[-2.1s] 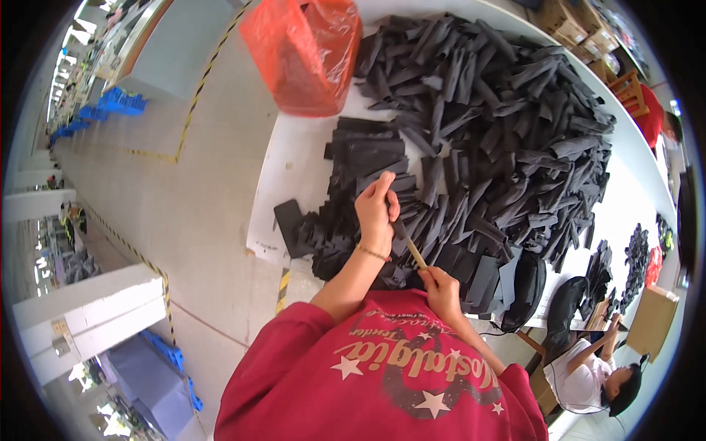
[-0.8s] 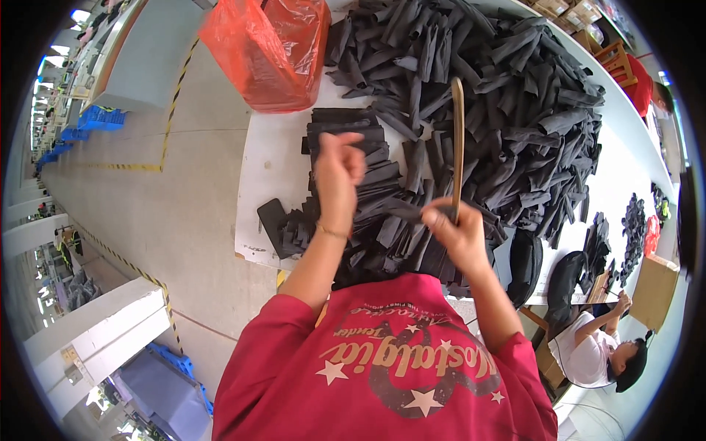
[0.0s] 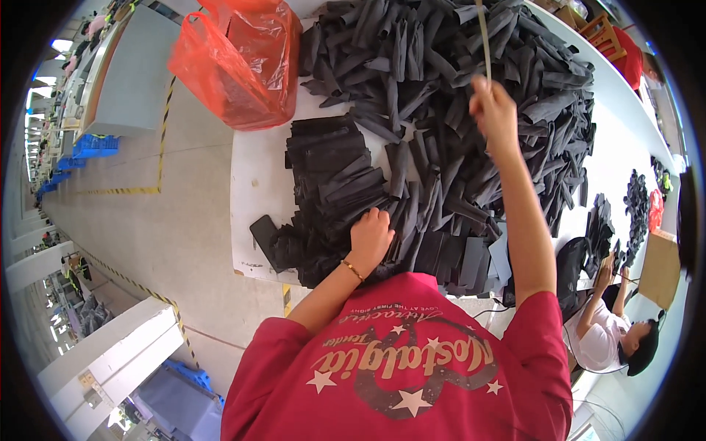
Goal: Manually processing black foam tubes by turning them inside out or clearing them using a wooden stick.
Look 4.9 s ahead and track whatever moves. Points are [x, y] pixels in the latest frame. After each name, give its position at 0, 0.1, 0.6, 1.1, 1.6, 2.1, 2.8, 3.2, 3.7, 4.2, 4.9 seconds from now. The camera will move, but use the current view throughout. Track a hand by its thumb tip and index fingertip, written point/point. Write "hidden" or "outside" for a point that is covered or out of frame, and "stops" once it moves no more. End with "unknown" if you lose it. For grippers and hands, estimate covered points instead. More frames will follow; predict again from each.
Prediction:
wooden stick: [484, 44] [474, 92] [458, 185] [428, 211] [423, 219] [435, 217] [410, 231] [358, 206] [394, 257] [465, 201] [459, 161]
black foam tube: hidden hidden hidden [358, 222] [364, 221] [364, 219] [380, 221] [351, 208] [287, 203] [338, 217] [414, 216]
left hand: [393, 232]/[385, 222] [391, 228]/[384, 218] [385, 211]/[382, 209] [360, 201]/[368, 204] [371, 217]/[363, 223] [366, 217]/[364, 211] [386, 222]/[360, 177] [347, 194]/[360, 188] [251, 160]/[272, 162] [329, 181]/[338, 186] [415, 214]/[412, 204]
right hand: [480, 79]/[472, 87] [471, 133]/[464, 137] [467, 224]/[466, 219] [466, 237]/[466, 226] [471, 238]/[469, 229] [483, 236]/[479, 228] [410, 244]/[412, 242] [381, 239]/[385, 241] [421, 286]/[423, 286] [453, 240]/[462, 239] [454, 192]/[460, 196]

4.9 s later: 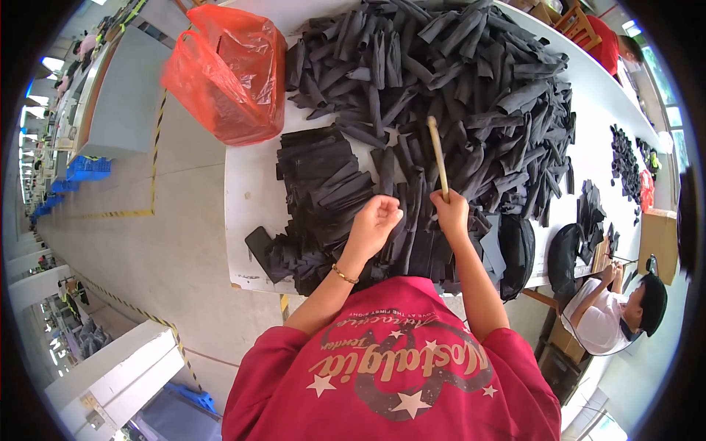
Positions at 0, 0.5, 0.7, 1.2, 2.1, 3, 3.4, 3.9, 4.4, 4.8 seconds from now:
wooden stick: [439, 160] [462, 96] [509, 20] [415, 132] [414, 183] [361, 226] [384, 231] [392, 255] [378, 142] [482, 19]
black foam tube: [399, 215] [418, 169] [455, 69] hidden hidden hidden hidden hidden hidden hidden
black foam tube: hidden hidden hidden [360, 179] [362, 188] [334, 202] [352, 201] [344, 213] [381, 199] [445, 66]
left hand: [400, 213]/[396, 204] [409, 190]/[412, 210] [387, 209]/[394, 226] [360, 177]/[356, 172] [363, 184]/[367, 176] [319, 168]/[329, 172] [320, 168]/[337, 168] [300, 169]/[315, 170] [391, 204]/[392, 207] [371, 194]/[366, 195]
right hand: [437, 190]/[443, 194] [428, 135]/[425, 139] [472, 30]/[464, 37] [438, 161]/[436, 162] [455, 188]/[450, 181] [377, 245]/[380, 241] [403, 256]/[405, 253] [417, 287]/[421, 283] [386, 176]/[392, 181] [458, 40]/[467, 41]

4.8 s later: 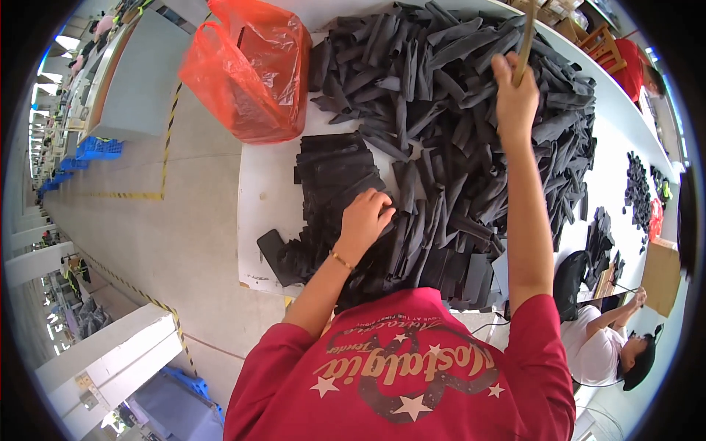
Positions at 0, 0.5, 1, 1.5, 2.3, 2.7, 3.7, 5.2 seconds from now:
wooden stick: [526, 44] [428, 213] [411, 212] [379, 241] [387, 283] [388, 202] [475, 84] [423, 216]
black foam tube: hidden [376, 204] [395, 215] [362, 222] [348, 241] [382, 230] hidden hidden
black foam tube: hidden hidden hidden hidden hidden hidden [374, 182] [370, 203]
left hand: [393, 209]/[388, 209] [371, 205]/[369, 200] [403, 221]/[393, 207] [350, 195]/[361, 197] [317, 188]/[328, 190] [345, 187]/[359, 190] [381, 203]/[377, 201] [372, 202]/[370, 201]
right hand: [500, 63]/[507, 64] [468, 226]/[463, 215] [421, 227]/[415, 214] [388, 255]/[391, 257] [417, 309]/[418, 310] [388, 240]/[392, 227] [471, 130]/[475, 119] [461, 230]/[456, 219]

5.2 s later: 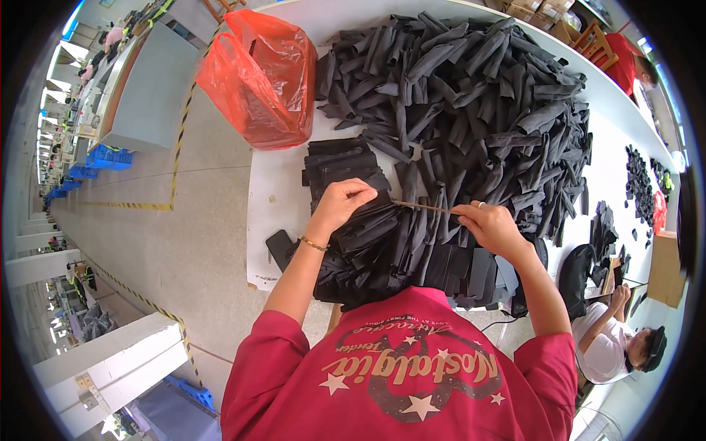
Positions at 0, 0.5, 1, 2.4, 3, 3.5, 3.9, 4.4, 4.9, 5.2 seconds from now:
wooden stick: [425, 207] [368, 206] [394, 248] [395, 210] [371, 189] [386, 225] [423, 229] [383, 163] [467, 31] [502, 13]
black foam tube: [374, 196] [368, 210] [367, 221] [366, 173] [368, 183] [365, 192] [331, 186] [392, 193] [426, 71] [481, 61]
left hand: [376, 195]/[374, 195] [356, 191]/[365, 184] [345, 173]/[358, 180] [381, 181]/[396, 194] [361, 166]/[369, 160] [352, 154]/[359, 159] [302, 147]/[317, 148] [403, 194]/[403, 174] [389, 171]/[392, 187] [367, 185]/[362, 184]
right hand: [461, 220]/[456, 210] [395, 234]/[395, 234] [409, 275]/[411, 274] [397, 221]/[398, 227] [394, 219]/[393, 213] [396, 244]/[396, 245] [424, 268]/[431, 259] [405, 197]/[409, 200] [456, 53]/[458, 61] [492, 34]/[498, 38]

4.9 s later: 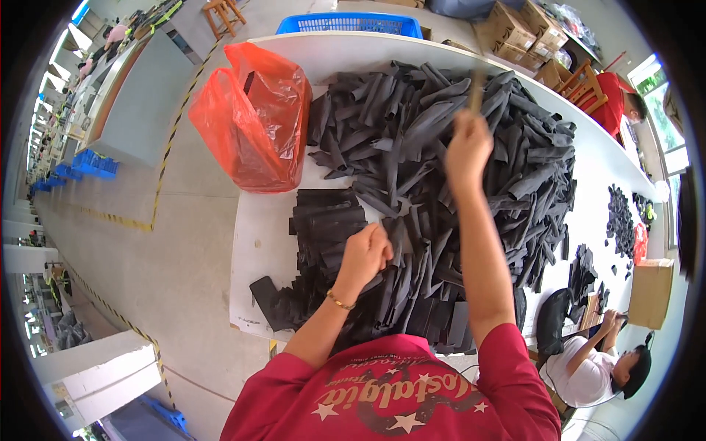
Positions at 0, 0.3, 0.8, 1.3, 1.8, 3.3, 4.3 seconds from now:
wooden stick: [475, 90] [510, 69] [427, 227] [410, 255] [353, 260] [487, 135] [405, 247]
black foam tube: [428, 130] [482, 118] hidden hidden hidden hidden hidden
black foam tube: hidden hidden [363, 229] [362, 249] [352, 262] [415, 210] hidden
left hand: [382, 232]/[383, 248] [357, 240]/[352, 239] [369, 240]/[363, 238] [363, 246]/[359, 240] [342, 250]/[353, 238] [396, 274]/[393, 287] [367, 247]/[366, 243]
right hand: [461, 115]/[461, 122] [498, 92]/[502, 94] [445, 259]/[445, 253] [444, 266]/[443, 258] [384, 286]/[380, 286] [455, 167]/[453, 175] [433, 253]/[435, 249]

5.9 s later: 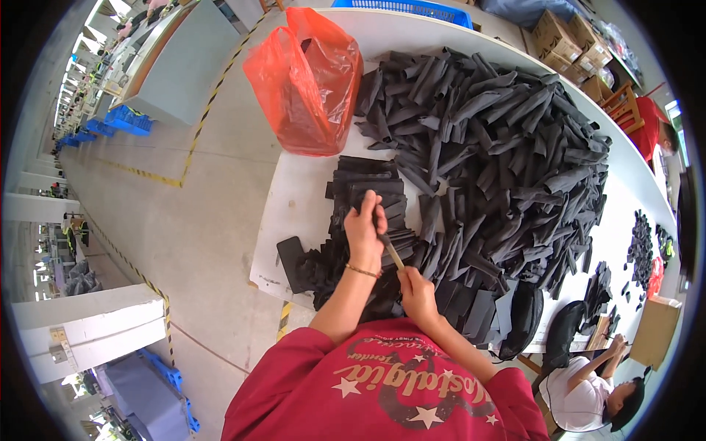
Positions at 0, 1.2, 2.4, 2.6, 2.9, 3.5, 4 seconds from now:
wooden stick: [392, 252] [410, 253] [404, 193] [405, 211] [401, 250] [411, 270] [413, 222]
black foam tube: [375, 223] [367, 203] [402, 198] [402, 206] [386, 206] [396, 227] [398, 241]
left hand: [373, 193]/[380, 202] [351, 178]/[362, 185] [405, 206]/[415, 206] [401, 203]/[410, 205] [392, 186]/[396, 190] [397, 201]/[409, 209] [356, 184]/[367, 191]
right hand: [406, 272]/[407, 268] [435, 288]/[436, 284] [416, 237]/[415, 238] [415, 249]/[414, 250] [408, 272]/[410, 271] [421, 294]/[420, 296] [411, 277]/[427, 259]

